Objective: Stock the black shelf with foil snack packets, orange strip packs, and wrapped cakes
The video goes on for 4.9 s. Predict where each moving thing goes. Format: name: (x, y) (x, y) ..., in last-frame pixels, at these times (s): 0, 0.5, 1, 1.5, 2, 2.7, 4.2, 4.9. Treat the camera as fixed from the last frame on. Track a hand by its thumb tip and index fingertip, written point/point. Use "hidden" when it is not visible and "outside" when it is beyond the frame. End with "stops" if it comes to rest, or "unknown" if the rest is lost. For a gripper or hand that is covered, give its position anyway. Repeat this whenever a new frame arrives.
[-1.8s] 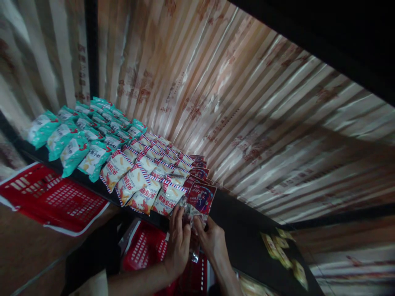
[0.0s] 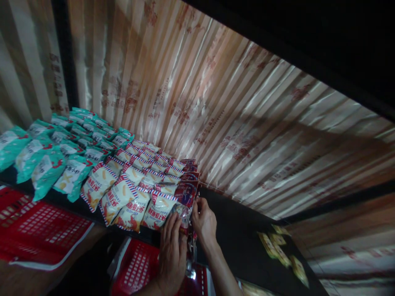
left hand: (180, 237)/(181, 219) (186, 237)/(182, 218) (185, 234)/(184, 216) (187, 235)/(187, 216) (187, 233)/(187, 215) (187, 232)/(188, 214) (187, 235)/(188, 215) (187, 235)/(186, 215)
right hand: (196, 202)/(194, 204) (199, 192)/(197, 191) (202, 191)/(202, 190) (178, 182)/(181, 175) (183, 184)/(185, 176) (184, 181)/(186, 175) (207, 232)/(204, 224) (207, 194)/(204, 190)

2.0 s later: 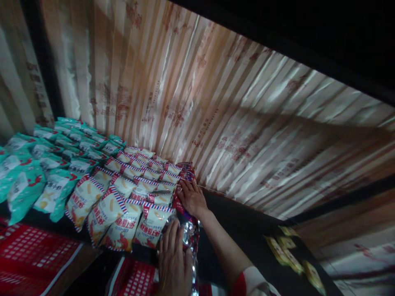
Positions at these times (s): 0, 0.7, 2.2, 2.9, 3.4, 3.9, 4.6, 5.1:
right hand: (179, 191)/(181, 182) (179, 188)/(181, 180) (206, 246)/(202, 235) (204, 201)/(201, 196) (197, 190)/(197, 193) (198, 188)/(197, 191) (202, 191)/(201, 187) (179, 217)/(175, 208)

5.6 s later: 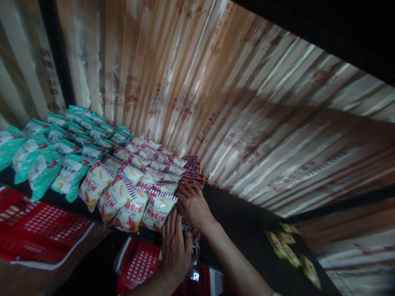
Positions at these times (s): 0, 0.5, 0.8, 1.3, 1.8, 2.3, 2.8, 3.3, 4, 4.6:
red and purple foil snack packet: (185, 216) (185, 217) (187, 215) (185, 216) (182, 217) (183, 218) (183, 217) (183, 218) (178, 227) (178, 227)
left hand: (184, 231)/(181, 213) (184, 232)/(180, 213) (184, 232)/(182, 214) (185, 234)/(184, 217) (182, 236)/(182, 219) (183, 238)/(181, 218) (184, 236)/(181, 216) (187, 236)/(183, 215) (206, 288)/(215, 268) outside
right hand: (178, 201)/(175, 197) (177, 202)/(174, 200) (188, 208)/(181, 200) (217, 258)/(211, 245) (217, 272)/(211, 258) (198, 246)/(204, 229) (192, 243)/(197, 226) (200, 247)/(203, 230) (213, 273)/(212, 254) outside

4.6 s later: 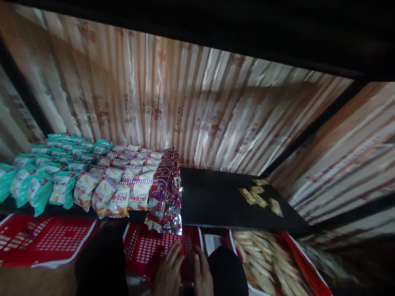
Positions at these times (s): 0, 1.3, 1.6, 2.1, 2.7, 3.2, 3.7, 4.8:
empty red basket with white rim: (162, 251) (163, 250) (162, 250) (161, 253) (162, 251) (160, 250) (144, 252) (146, 249)
left hand: (177, 270)/(184, 258) (161, 285)/(170, 279) (160, 287)/(169, 279) (163, 295)/(169, 282) (178, 277)/(183, 257) (173, 270)/(177, 252) outside/(199, 273) outside
right hand: (196, 258)/(195, 249) (179, 280)/(174, 274) (184, 287)/(179, 279) outside/(195, 279) (197, 273)/(196, 252) (182, 255)/(178, 232) (228, 282)/(220, 257) outside/(297, 278)

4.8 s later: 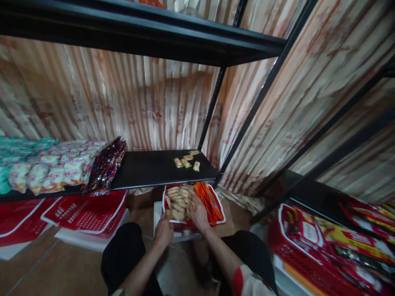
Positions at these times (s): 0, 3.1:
red basket of wrapped cakes: (193, 205) (176, 206)
bunch of orange strip packs: (208, 202) (185, 203)
left hand: (169, 224)/(174, 216) (172, 206)/(174, 202)
right hand: (192, 204)/(187, 196) (186, 198)/(190, 192)

